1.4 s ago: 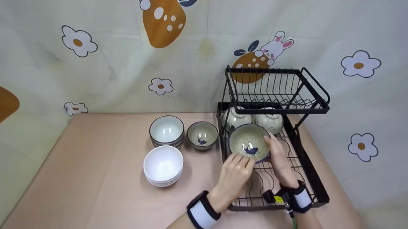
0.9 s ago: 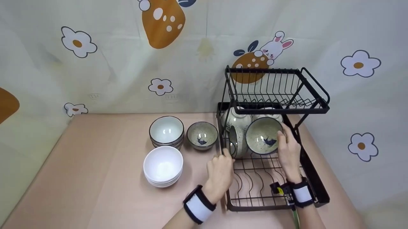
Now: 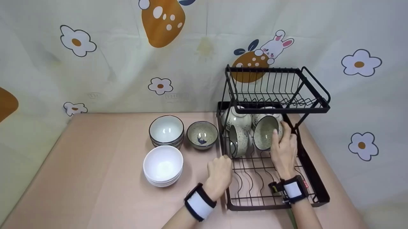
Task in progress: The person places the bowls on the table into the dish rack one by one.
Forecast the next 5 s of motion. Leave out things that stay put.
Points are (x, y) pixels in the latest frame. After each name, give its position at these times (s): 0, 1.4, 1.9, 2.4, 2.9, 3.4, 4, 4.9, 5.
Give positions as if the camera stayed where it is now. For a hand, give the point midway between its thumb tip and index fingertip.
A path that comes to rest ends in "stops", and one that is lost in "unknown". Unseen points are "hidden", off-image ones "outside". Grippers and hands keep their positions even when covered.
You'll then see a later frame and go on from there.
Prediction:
speckled green bowl with dark rim: (268, 133) (253, 138) (251, 138) stops
left hand: (222, 167) (224, 168) (224, 168) (224, 168) (224, 168) (224, 168) (220, 164) (205, 152) (205, 153)
right hand: (276, 128) (251, 134) (249, 135) (249, 136) (249, 136) (257, 134) (262, 142) stops

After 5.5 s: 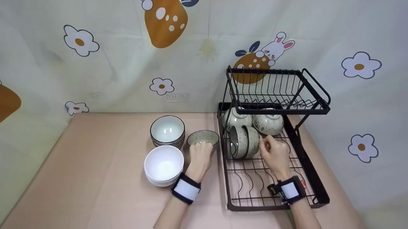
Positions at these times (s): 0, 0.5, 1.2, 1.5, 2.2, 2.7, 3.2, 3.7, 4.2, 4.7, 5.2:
speckled green bowl with dark rim: (203, 141) (208, 136) (235, 137) (246, 140) (250, 143) (252, 144) (264, 138) (275, 135) (280, 134) (277, 135) (276, 136)
left hand: (204, 154) (207, 151) (227, 155) (237, 158) (243, 163) (249, 160) (239, 158) (228, 164) (225, 170) stops
right hand: (260, 145) (259, 145) (258, 138) (261, 133) (261, 135) (263, 136) (275, 131) (287, 129) (289, 128) (283, 131) (280, 131)

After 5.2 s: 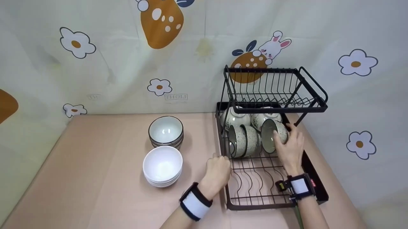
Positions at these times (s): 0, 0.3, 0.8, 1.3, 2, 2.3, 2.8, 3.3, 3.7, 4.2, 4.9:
speckled green bowl with dark rim: (274, 135) (270, 137) (264, 139) stops
left hand: (224, 169) (224, 169) (224, 169) (224, 169) (223, 168) (224, 169) (222, 169) (190, 155) (181, 160) stops
right hand: (278, 130) (274, 131) (265, 134) (261, 135) (269, 133) (275, 134) (273, 137) (272, 139) stops

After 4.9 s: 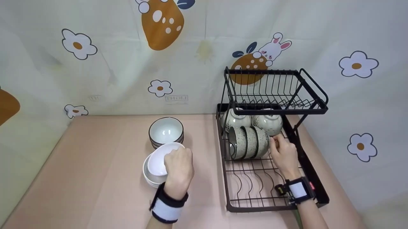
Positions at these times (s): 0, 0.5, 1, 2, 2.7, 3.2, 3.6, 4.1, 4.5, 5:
plain white bowl: (167, 160) (187, 144) (220, 143) (242, 148) (262, 136) (282, 131) (288, 131) (278, 135) (273, 138) (271, 140)
left hand: (183, 161) (195, 159) (215, 163) (237, 171) (232, 162) (226, 168) stops
right hand: (269, 142) (263, 144) (256, 145) (254, 143) (274, 133) (292, 128) (292, 130) (278, 134) (272, 137) (268, 139)

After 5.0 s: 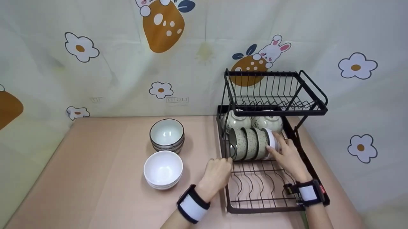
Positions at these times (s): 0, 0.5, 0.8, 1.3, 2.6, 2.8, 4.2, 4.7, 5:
plain white bowl: (163, 169) (163, 169) (163, 169) (163, 168) (168, 162) (177, 156) (246, 149) (261, 143) (280, 136)
left hand: (223, 170) (197, 155) (182, 156) (185, 163) (184, 162) (188, 164) (240, 172) (246, 168) (238, 170)
right hand: (268, 140) (267, 141) (268, 141) (269, 139) (271, 139) (271, 138) (257, 143) (272, 136) (292, 132)

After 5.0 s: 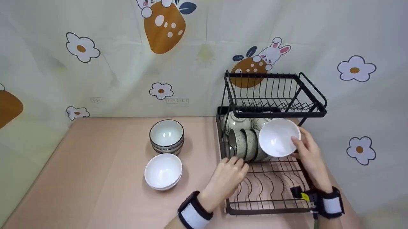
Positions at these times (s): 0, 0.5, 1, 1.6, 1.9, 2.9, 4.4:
plain white bowl: (280, 137) (296, 135) (288, 138) (281, 143) stops
left hand: (237, 171) (224, 185) (224, 183) (224, 184) (223, 184) (198, 168) (185, 164)
right hand: (291, 133) (303, 132) (288, 135) (279, 139) stops

